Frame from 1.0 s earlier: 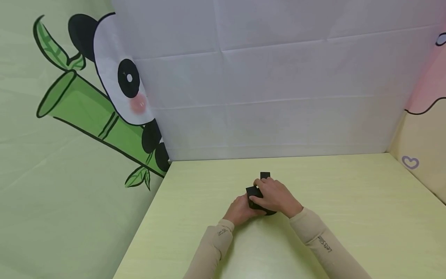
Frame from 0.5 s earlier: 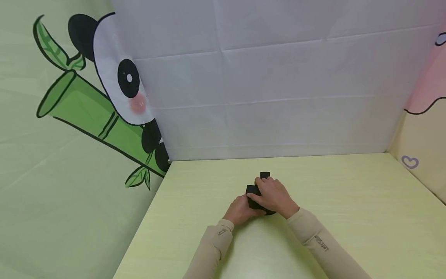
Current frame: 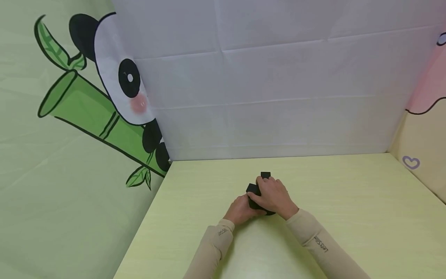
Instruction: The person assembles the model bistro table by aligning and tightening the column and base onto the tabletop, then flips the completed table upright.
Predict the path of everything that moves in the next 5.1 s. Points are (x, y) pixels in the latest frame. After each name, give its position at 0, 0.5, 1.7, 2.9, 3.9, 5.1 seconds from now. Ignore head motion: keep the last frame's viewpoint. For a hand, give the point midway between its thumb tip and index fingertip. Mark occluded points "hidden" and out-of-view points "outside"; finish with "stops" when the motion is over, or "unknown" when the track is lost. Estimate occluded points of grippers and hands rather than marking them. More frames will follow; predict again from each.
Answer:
right hand: (249, 190) (251, 190) (250, 187) (256, 188) (257, 191) (258, 194)

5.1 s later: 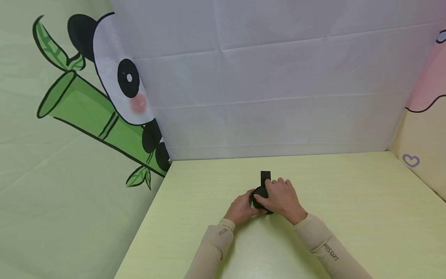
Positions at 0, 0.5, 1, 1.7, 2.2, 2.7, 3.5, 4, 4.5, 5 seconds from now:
black model table leg: (260, 194) (259, 194) (259, 194) (257, 194) (255, 194) (255, 194) (255, 195) (255, 194) (259, 184) (263, 195)
black round model tabletop with legs: (265, 205) (265, 204) (265, 204) (265, 205) (265, 205) (265, 205) (267, 203) (267, 203) (271, 197) (280, 194)
left hand: (255, 199) (255, 199) (256, 199) (255, 199) (254, 202) (256, 200) (255, 202) (253, 202) (254, 198) (262, 193)
right hand: (258, 193) (256, 194) (255, 195) (254, 195) (251, 195) (249, 193) (283, 181) (270, 203) (276, 205) (285, 191)

